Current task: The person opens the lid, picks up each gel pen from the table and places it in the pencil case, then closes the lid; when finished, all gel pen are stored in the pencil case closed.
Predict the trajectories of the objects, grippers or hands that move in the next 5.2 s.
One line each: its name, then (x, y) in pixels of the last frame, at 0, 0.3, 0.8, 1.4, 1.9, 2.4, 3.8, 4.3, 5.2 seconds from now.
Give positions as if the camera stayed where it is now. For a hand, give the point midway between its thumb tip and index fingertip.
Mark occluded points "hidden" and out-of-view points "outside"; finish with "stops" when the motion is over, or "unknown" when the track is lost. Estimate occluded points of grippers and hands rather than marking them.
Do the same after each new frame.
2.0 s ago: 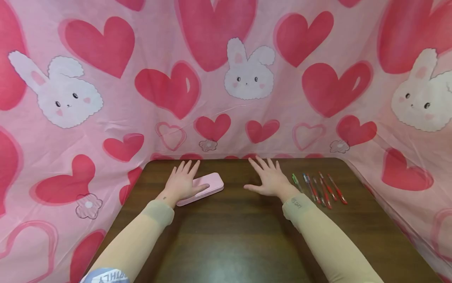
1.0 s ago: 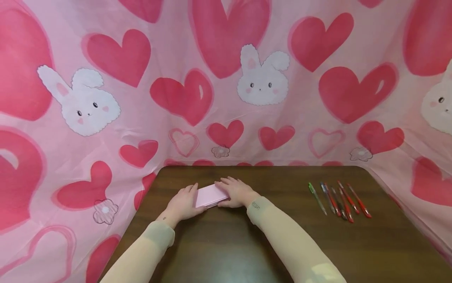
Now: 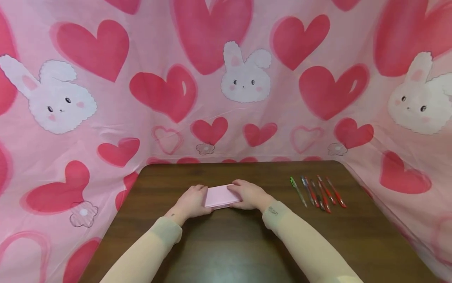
pink pencil case: (221, 197) (230, 198) (230, 199) (230, 199) (230, 199) (230, 199) (231, 196) (231, 193) (232, 192)
right hand: (228, 199) (238, 201) (239, 202) (240, 201) (240, 201) (241, 199) (247, 176) (246, 170) (248, 170)

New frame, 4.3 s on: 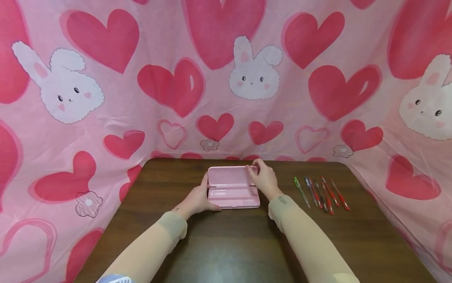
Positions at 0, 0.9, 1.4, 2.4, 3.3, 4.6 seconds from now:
red gel pen: (340, 194) (340, 194) (340, 194) (340, 194) (339, 194) (295, 176)
right hand: (250, 168) (252, 168) (299, 173) (350, 195) (347, 202) (303, 184)

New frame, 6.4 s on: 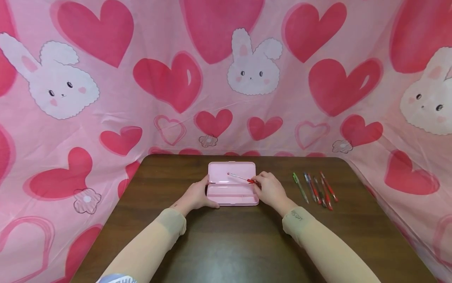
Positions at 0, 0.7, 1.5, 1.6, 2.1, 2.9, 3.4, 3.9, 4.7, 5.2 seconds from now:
red gel pen: (244, 179) (229, 184) (230, 188) stops
right hand: (253, 185) (241, 189) (238, 191) (239, 191) (243, 188) (287, 182) (322, 183) (335, 188) (336, 193) (338, 198)

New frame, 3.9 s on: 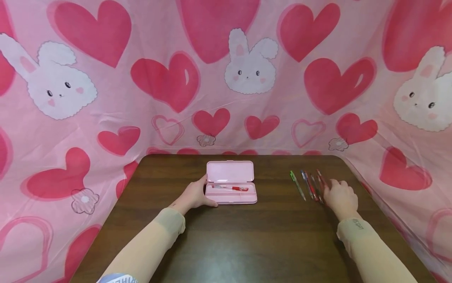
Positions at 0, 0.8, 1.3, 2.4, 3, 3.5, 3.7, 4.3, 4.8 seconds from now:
red gel pen: (324, 182) (325, 184) (326, 184) (303, 175) (286, 175) (274, 175) (267, 175) (252, 179) (240, 181)
right hand: (332, 185) (332, 190) (335, 195) (313, 183) (296, 182) (284, 182) (278, 181) (262, 183) (251, 186)

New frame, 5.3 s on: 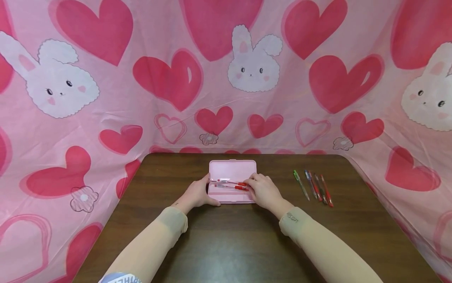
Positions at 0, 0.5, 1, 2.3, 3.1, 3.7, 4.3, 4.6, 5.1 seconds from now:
right hand: (245, 188) (242, 190) (242, 193) (253, 183) (283, 179) (308, 183) (331, 189) (334, 193) (334, 198)

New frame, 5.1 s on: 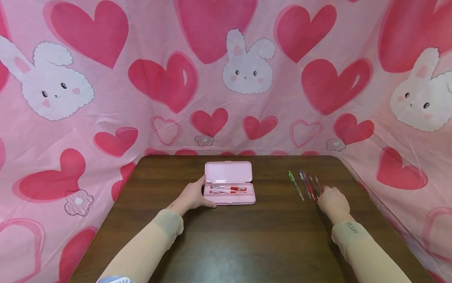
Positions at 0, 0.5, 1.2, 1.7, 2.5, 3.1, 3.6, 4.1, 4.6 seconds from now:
red gel pen: (320, 189) (320, 190) (316, 185) (304, 179) (289, 173) (276, 171) (266, 171) (252, 172) (243, 177)
right hand: (327, 197) (328, 200) (323, 193) (310, 188) (295, 180) (282, 177) (271, 176) (258, 178) (248, 182)

